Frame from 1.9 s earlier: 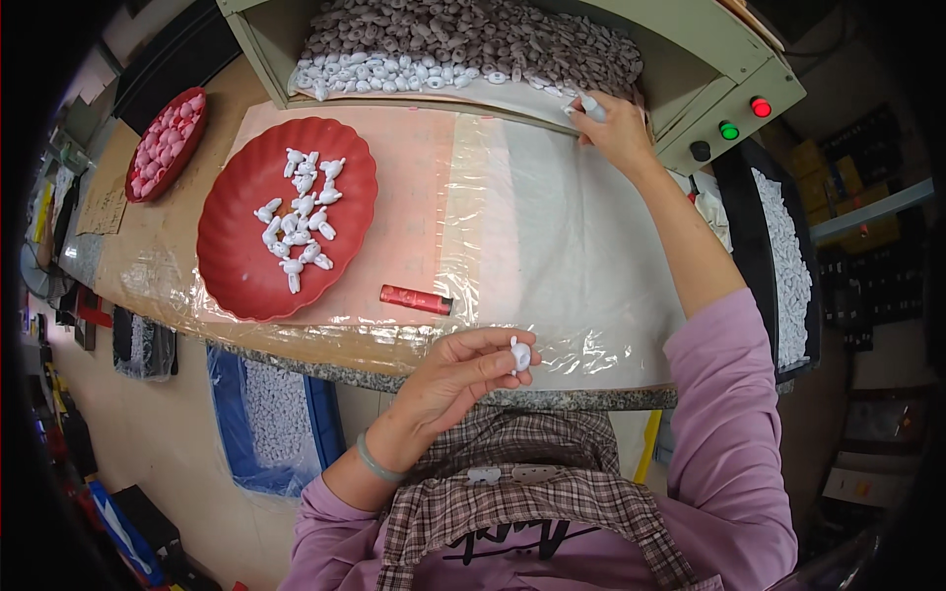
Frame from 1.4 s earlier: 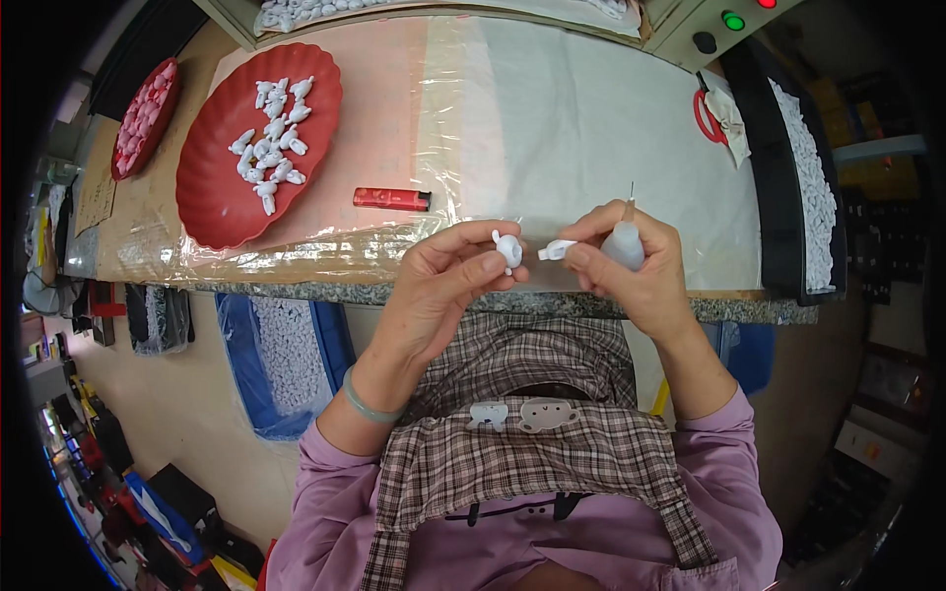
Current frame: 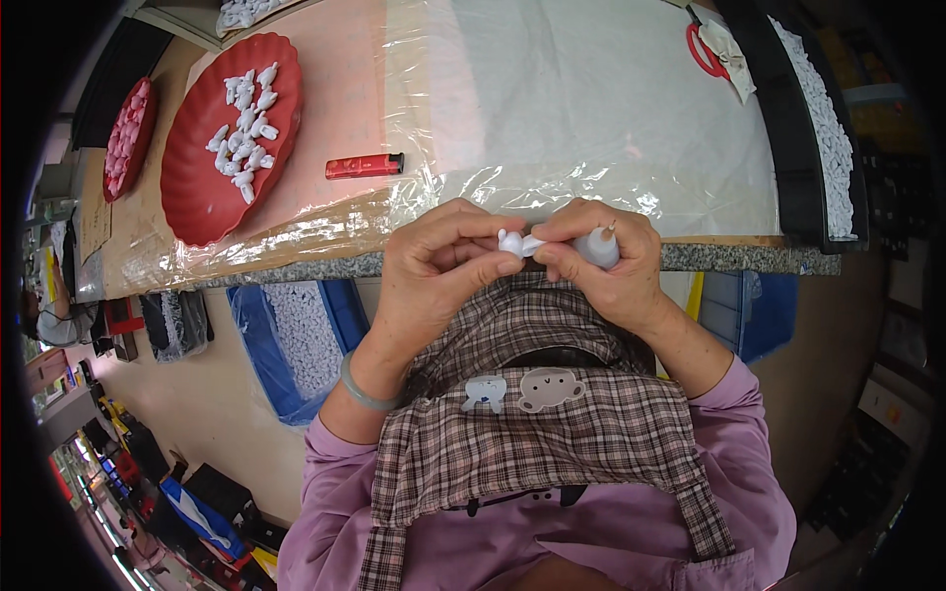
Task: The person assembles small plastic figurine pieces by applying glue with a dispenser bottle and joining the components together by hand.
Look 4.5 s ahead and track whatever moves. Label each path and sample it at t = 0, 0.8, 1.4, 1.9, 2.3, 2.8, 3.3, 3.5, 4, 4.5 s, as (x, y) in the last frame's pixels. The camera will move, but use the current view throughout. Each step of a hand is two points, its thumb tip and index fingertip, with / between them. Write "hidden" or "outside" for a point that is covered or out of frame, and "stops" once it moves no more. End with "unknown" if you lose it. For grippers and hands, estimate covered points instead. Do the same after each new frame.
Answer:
translucent glue bottle: (599, 247) (600, 270) (581, 219) (609, 201) (605, 198) (625, 196) (714, 185) (756, 138) (752, 65) (645, 213)
white figurine head: (510, 242) (511, 271) (496, 234) (345, 161) (357, 157) (444, 174) (460, 187) (477, 191) (519, 201) hidden
small white figurine body: (531, 245) (532, 275) (517, 233) (365, 150) (357, 131) (449, 148) (465, 165) (481, 172) (529, 179) hidden
crumpled white cloth: (726, 53) (726, 53) (726, 53) (726, 53) (726, 53) (726, 53) (726, 53) (726, 53) (721, 60) (551, 218)
left hand: (513, 259)/(519, 219) (516, 288)/(518, 252) (486, 237)/(497, 201) (334, 163)/(344, 134) (322, 150)/(354, 124) (412, 157)/(449, 138) (440, 200)/(466, 159) (462, 200)/(482, 160) (509, 208)/(525, 168) (525, 210)/(537, 183)
right hand: (542, 250)/(542, 234) (542, 281)/(541, 269) (528, 239)/(519, 221) (558, 206)/(548, 190) (556, 203)/(545, 187) (577, 199)/(570, 179) (680, 173)/(685, 153) (733, 126)/(745, 110) (742, 59)/(747, 55) (594, 185)/(594, 170)

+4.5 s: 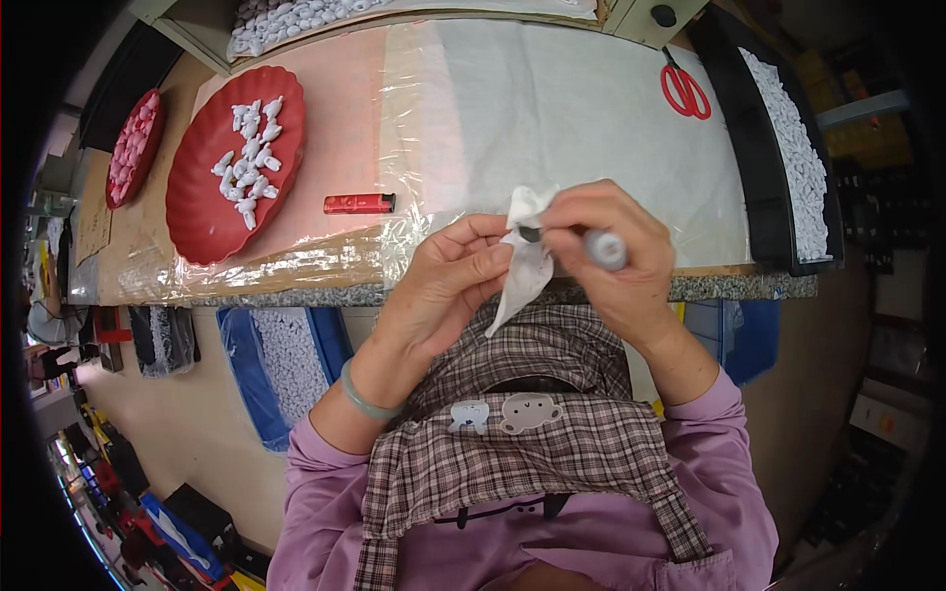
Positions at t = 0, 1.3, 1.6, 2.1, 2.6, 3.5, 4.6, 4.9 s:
translucent glue bottle: (606, 248) (775, 193) (722, 175) (636, 199) (633, 215) (636, 235) (638, 238) (641, 253)
white figurine head: hidden (497, 250) (365, 192) hidden hidden hidden hidden hidden
small white figurine body: hidden (506, 230) (378, 178) hidden hidden hidden hidden hidden
crumpled white cloth: (525, 254) (715, 141) (676, 153) stops
left hand: (501, 247)/(513, 223) (479, 245)/(508, 226) (359, 202)/(367, 169) (394, 12)/outside outside (489, 246)/(516, 228) (504, 259)/(523, 239) (495, 260)/(520, 237)
right hand: (562, 225)/(561, 212) (741, 155)/(742, 134) (701, 165)/(701, 129) (605, 184)/(601, 157) (601, 206)/(598, 179) (624, 237)/(636, 209) (641, 242)/(638, 199) (662, 258)/(657, 196)

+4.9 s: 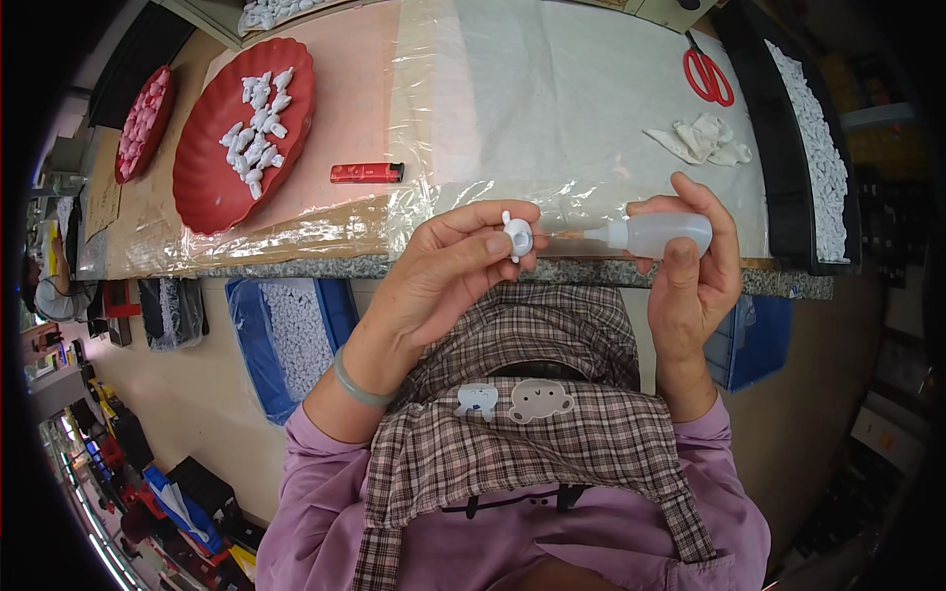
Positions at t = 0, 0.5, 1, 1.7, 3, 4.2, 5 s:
translucent glue bottle: (659, 235) (652, 249) (645, 250) (642, 255) (631, 263) (622, 151) hidden
white figurine head: (517, 236) (525, 236) (527, 239) (526, 242) (514, 228) (488, 223) (457, 217)
left hand: (505, 233)/(532, 211) (504, 229)/(534, 211) (505, 232)/(535, 217) (506, 234)/(536, 220) (496, 224)/(515, 208) (467, 219)/(487, 212) (438, 213)/(458, 201)
right hand: (682, 241)/(679, 176) (665, 264)/(682, 185) (657, 264)/(673, 186) (653, 272)/(674, 193) (632, 281)/(658, 201) (617, 164)/(631, 117) outside

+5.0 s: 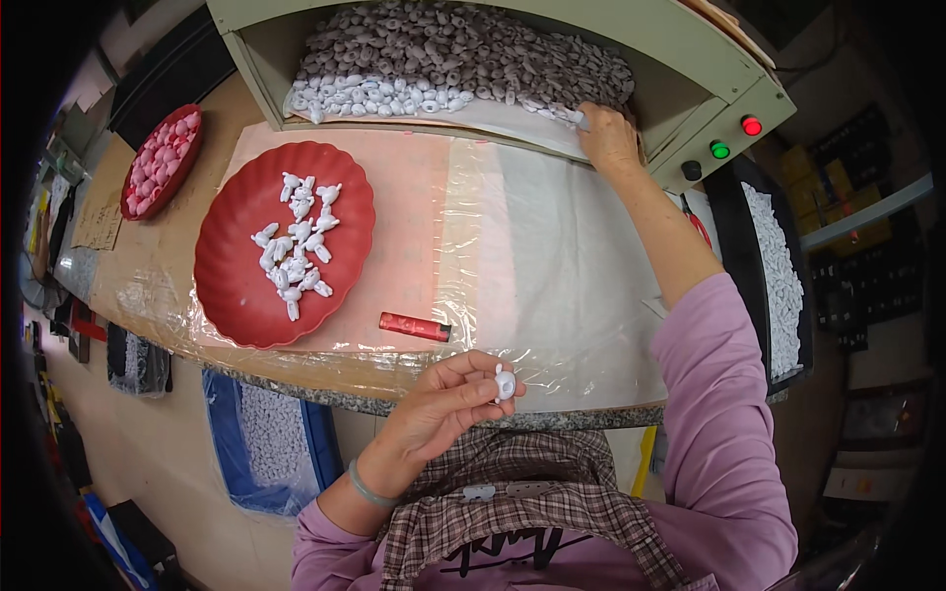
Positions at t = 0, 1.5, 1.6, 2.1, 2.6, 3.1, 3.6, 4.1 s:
translucent glue bottle: hidden (602, 321) (602, 345) (594, 394) (586, 395) (592, 403) (590, 428) (587, 428)
white figurine head: (504, 384) (502, 370) (511, 374) (522, 386) (527, 393) (530, 405) (532, 427) (531, 428)
small white figurine body: hidden (564, 329) (561, 352) (545, 396) (542, 397) (543, 406) (544, 430) (542, 431)
left hand: (490, 381)/(504, 370) (490, 372)/(505, 349) (500, 378)/(514, 353) (514, 394)/(522, 369) (525, 406)/(528, 377) (530, 416)/(532, 388) (531, 439)/(536, 414) (531, 441)/(536, 416)
right hand: (584, 131)/(582, 111) (562, 339)/(561, 321) (562, 364)/(561, 346) (552, 401)/(556, 388) (544, 401)/(549, 391) (550, 410)/(552, 401) (550, 433)/(555, 424) (545, 433)/(551, 427)

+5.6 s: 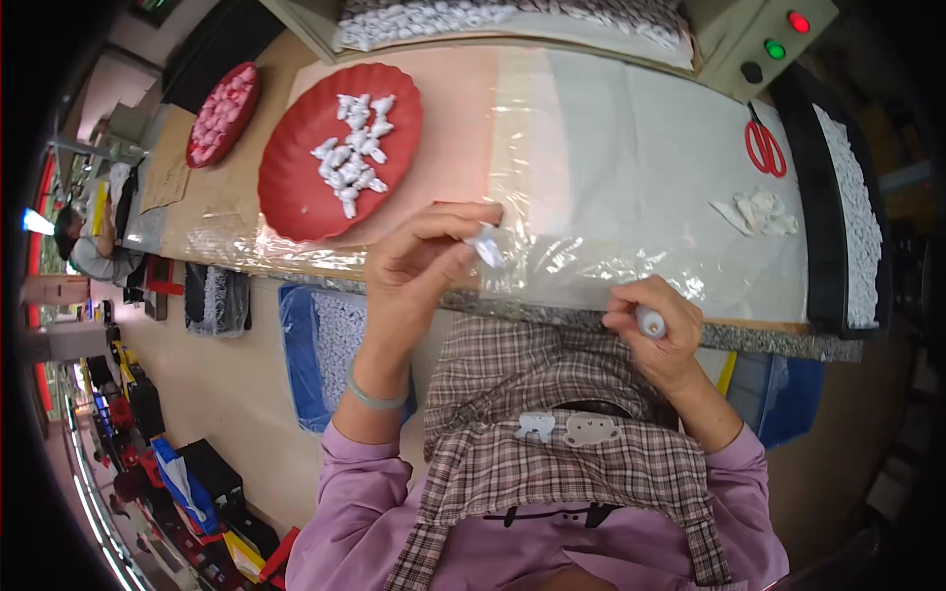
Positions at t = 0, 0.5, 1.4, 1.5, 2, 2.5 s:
translucent glue bottle: (650, 322) (659, 300) (685, 277) (686, 261) (707, 282) (706, 308)
white figurine head: hidden hidden (565, 51) (579, 111) (597, 276) (601, 295)
left hand: (468, 248)/(474, 229) (402, 100)/(418, 75) (554, 36)/(572, 39) (563, 93)/(588, 93) (583, 268)/(605, 250) (588, 280)/(608, 263)
right hand: (605, 313)/(617, 288) (620, 288)/(631, 270) (647, 275)/(657, 252) (671, 265)/(679, 230) (695, 287)/(709, 247) (711, 317)/(731, 254)

